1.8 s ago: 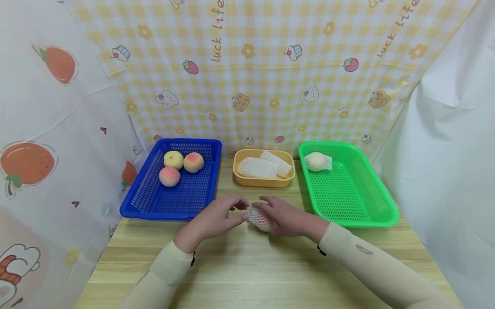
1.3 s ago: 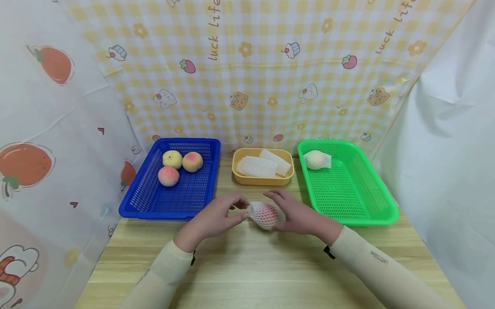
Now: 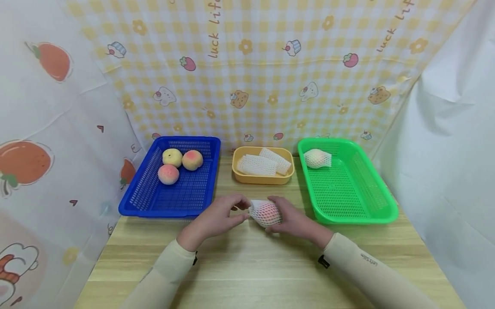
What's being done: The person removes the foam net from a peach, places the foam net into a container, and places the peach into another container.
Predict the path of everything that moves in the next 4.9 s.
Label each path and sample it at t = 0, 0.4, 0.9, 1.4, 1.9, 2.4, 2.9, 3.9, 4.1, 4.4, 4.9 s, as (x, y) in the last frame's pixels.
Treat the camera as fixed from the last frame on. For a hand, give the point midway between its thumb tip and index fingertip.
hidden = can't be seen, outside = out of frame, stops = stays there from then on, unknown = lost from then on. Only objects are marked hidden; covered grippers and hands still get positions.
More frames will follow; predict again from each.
pink peach: (268, 214) (266, 213) (270, 207) (267, 207) (265, 207) (260, 206) (254, 206) (244, 201) stops
white foam net: (265, 213) (264, 213) (266, 206) (263, 206) (262, 205) (260, 204) (258, 204) (256, 200) (256, 200) (259, 198) (272, 170)
left hand: (246, 212) (246, 212) (245, 208) (248, 205) (250, 204) (251, 206) (254, 206) (245, 201) (245, 201) (245, 198) (245, 196)
right hand: (264, 214) (264, 215) (266, 209) (262, 210) (259, 210) (256, 210) (252, 210) (261, 207) (262, 206) (266, 202) (279, 172)

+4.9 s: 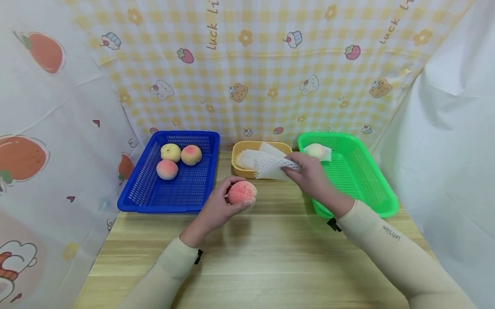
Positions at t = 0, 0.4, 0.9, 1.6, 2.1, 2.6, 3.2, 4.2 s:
white foam net: (272, 166) (271, 157) (267, 152) (254, 140) (258, 156) (255, 157) stops
right hand: (280, 168) (278, 161) (273, 150) (260, 137) (257, 153) (259, 160) (254, 162) (257, 156)

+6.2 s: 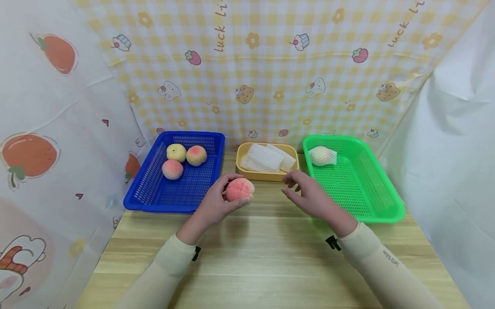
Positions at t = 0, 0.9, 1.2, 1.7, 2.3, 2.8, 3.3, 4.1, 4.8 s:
pink peach: (240, 191) (207, 169) (197, 162) (196, 162) (195, 167) (194, 170) stops
left hand: (243, 189) (210, 167) (199, 162) (196, 159) (196, 165) (194, 164) (192, 162) (194, 166) (197, 155)
right hand: (280, 187) (281, 192) (280, 195) (279, 199) (278, 201) (280, 202) stops

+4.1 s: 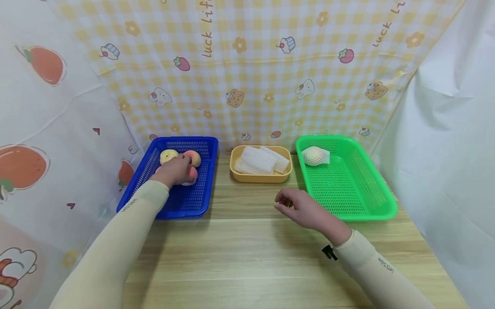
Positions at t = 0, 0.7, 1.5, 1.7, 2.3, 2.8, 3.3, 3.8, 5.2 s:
left hand: (187, 171) (190, 160) (237, 194) (242, 205) (244, 214) (244, 213) (242, 212) (244, 211) (239, 211)
right hand: (273, 207) (274, 207) (276, 207) (277, 208) (279, 209) (286, 202) (310, 160) (312, 152) (310, 155)

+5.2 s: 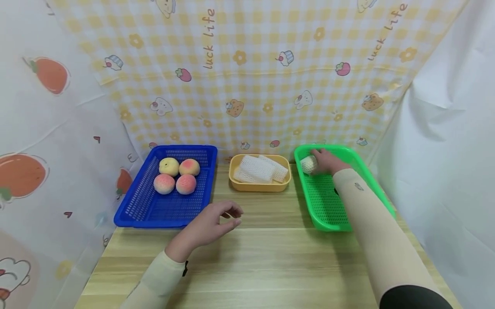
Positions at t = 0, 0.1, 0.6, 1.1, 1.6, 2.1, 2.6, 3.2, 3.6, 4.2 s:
pale yellow peach in white foam net: (311, 164) (311, 164) (310, 165) (310, 165) (310, 165) (310, 159) (310, 158) (295, 170) (275, 189) (258, 202)
right hand: (308, 163) (308, 163) (307, 164) (307, 164) (306, 163) (310, 160) (308, 160) (291, 173) (272, 192) (254, 205)

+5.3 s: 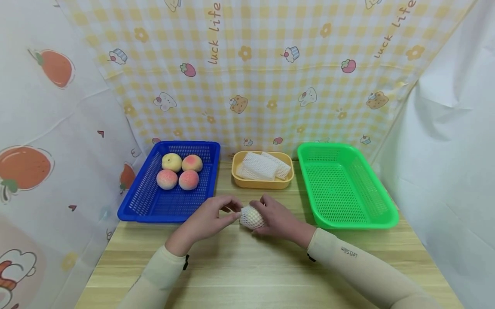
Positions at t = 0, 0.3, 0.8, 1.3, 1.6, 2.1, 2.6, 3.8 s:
right hand: (248, 220) (249, 220) (251, 217) (260, 213) (257, 215) (250, 216) (250, 218) (252, 211)

